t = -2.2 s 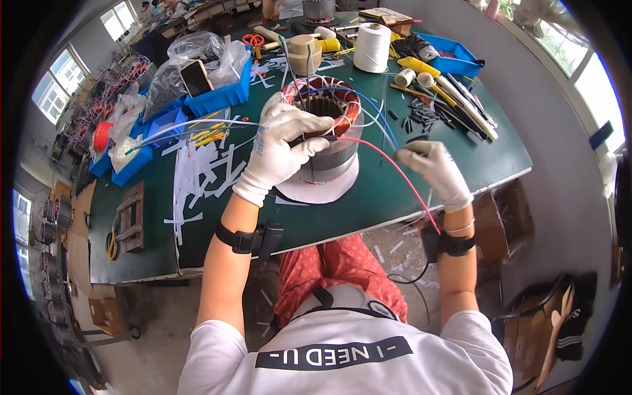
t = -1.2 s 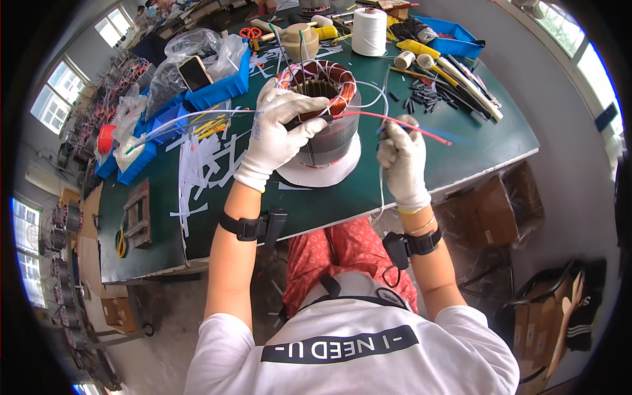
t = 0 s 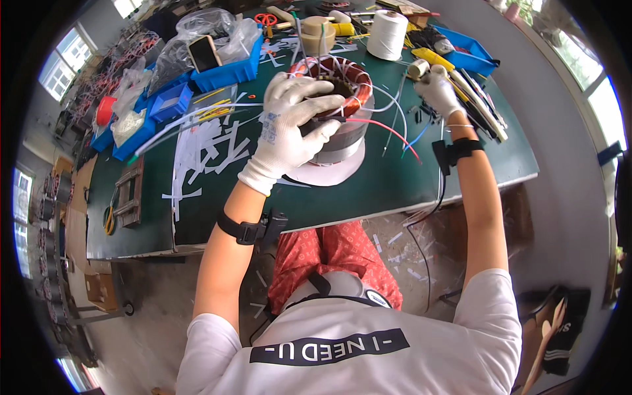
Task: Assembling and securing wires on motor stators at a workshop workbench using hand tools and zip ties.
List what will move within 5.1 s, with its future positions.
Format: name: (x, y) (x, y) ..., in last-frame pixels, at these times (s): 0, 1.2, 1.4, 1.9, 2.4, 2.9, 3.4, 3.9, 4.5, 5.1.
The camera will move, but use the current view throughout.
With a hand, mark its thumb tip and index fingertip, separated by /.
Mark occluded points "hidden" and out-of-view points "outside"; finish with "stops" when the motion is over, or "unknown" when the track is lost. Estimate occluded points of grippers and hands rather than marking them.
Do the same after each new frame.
blue lead wire: (423, 131) (425, 109) (402, 118) (380, 128) (367, 125) (359, 120) (366, 123) (392, 95) (395, 109) (365, 140)
red lead wire: (387, 128) (392, 123) (386, 105) (391, 123) (391, 123) hidden hidden hidden hidden (391, 142)
flat dark tool: hidden (427, 121) (419, 109) (389, 132) (378, 104) (377, 103) (376, 104) (364, 104) (376, 103) (387, 143)
white binding string: (439, 173) (418, 190) (419, 184) (383, 218) (388, 195) (381, 194) (382, 195) (382, 194) (381, 199) (390, 179)
left hand: (335, 126)/(341, 105) (383, 157)/(378, 154) (377, 163)/(373, 159) (349, 160)/(347, 153) (329, 159)/(331, 147) (308, 147)/(309, 134) (308, 145)/(312, 134) (323, 126)/(320, 137) (325, 129)/(304, 125) (317, 127)/(333, 115)
right hand: (419, 84)/(425, 80) (440, 114)/(428, 107) (427, 90)/(419, 103) (369, 156)/(363, 133) (355, 144)/(353, 130) (348, 134)/(350, 127) (349, 135)/(350, 126) (345, 135)/(342, 125) (339, 125)/(342, 109) (348, 152)/(360, 143)

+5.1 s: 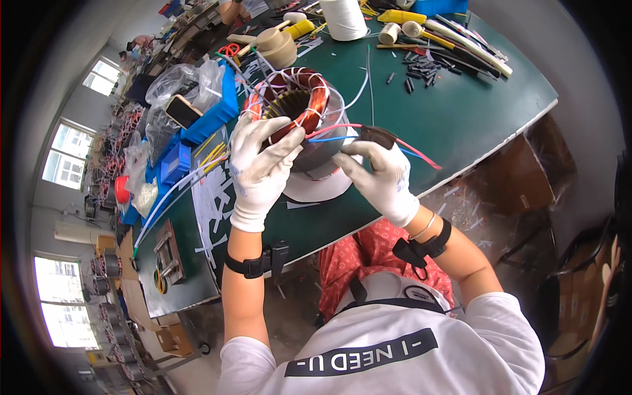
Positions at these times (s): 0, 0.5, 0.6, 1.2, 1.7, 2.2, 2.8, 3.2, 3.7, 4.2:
blue lead wire: (357, 137) (339, 93) (337, 89) (339, 138) (312, 142) (305, 154) stops
red lead wire: (380, 133) (323, 97) (318, 98) (365, 133) (343, 113) (364, 113) (389, 122) stops
black wire with green tip: (242, 77) (242, 77) (242, 77) (242, 77) hidden hidden (229, 100) (231, 131) (229, 159) (249, 187)
flat dark tool: (376, 136) (361, 65) (351, 58) (403, 96) (356, 108) (415, 105) (465, 148) stops
white binding string: (393, 174) (399, 154) (396, 143) (419, 180) (397, 197) (408, 193) (439, 202) stops
left hand: (297, 148)/(303, 132) (290, 152)/(294, 138) (290, 152)/(295, 137) (300, 147)/(304, 133) (302, 147)/(309, 127) (314, 195)/(298, 175) (227, 73)/(235, 66) (228, 132)/(226, 132) (228, 150)/(230, 150) (255, 173)/(267, 175)
right hand: (338, 161)/(347, 147) (327, 115)/(327, 86) (326, 112)/(324, 81) (380, 129)/(379, 112) (337, 130)/(333, 122) (388, 129)/(385, 118) (450, 149)/(453, 146) stops

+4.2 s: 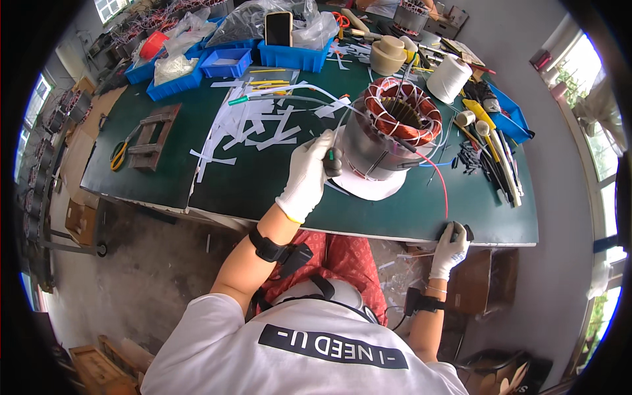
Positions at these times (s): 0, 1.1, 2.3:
black wire with green tip: (321, 140) (331, 129) (325, 141)
white and gray wires with green tips: (294, 91) (409, 176) (481, 181)
flat dark tool: (464, 233) (443, 206) (489, 173)
white binding string: (417, 256) (394, 246) (428, 227)
left hand: (327, 133)/(333, 142) (343, 162)/(349, 168) (363, 191)/(357, 199)
right hand: (453, 224)/(456, 225) (415, 210)/(419, 204) (468, 180)/(473, 160)

